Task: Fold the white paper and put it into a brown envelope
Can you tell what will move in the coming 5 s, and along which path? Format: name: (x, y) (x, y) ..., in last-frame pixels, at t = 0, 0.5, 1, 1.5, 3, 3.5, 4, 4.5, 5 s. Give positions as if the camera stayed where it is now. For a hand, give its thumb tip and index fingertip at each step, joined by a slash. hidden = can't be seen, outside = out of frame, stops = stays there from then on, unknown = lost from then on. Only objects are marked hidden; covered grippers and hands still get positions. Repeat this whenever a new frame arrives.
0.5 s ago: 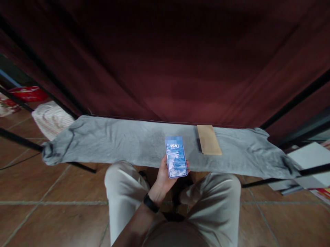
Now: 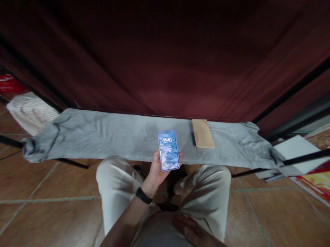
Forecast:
smartphone in a purple case: (169, 150) (172, 156) (174, 159) (173, 159) (128, 147) (125, 149) (130, 146) (137, 150) (140, 148)
left hand: (161, 149)/(175, 149) (165, 154)/(178, 155) (167, 157)/(180, 158) (166, 157)/(179, 156) (118, 147)/(136, 144) (115, 148)/(132, 145) (120, 146)/(137, 144) (131, 148)/(143, 146) (134, 146)/(145, 144)
right hand: (186, 236)/(179, 222) (185, 176)/(185, 169) (176, 174)/(180, 168) (175, 173)/(179, 167) unknown

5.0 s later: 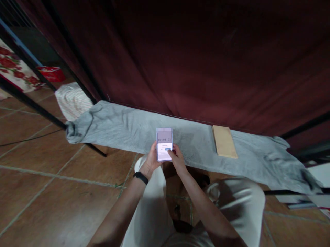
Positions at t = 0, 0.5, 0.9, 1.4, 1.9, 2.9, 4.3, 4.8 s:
smartphone in a purple case: (164, 145) (165, 145) (166, 145) (166, 145) (168, 146) (169, 146) (311, 245) outside
left hand: (159, 142)/(169, 142) (160, 142)/(170, 142) (160, 142)/(170, 143) (159, 142)/(171, 143) (161, 142)/(172, 144) (163, 142)/(173, 142) (297, 221)/(322, 243) outside
right hand: (168, 151)/(169, 146) (169, 149)/(169, 146) (170, 151)/(170, 146) (170, 152)/(170, 147) (173, 152)/(172, 147) (175, 143)/(174, 141) outside outside

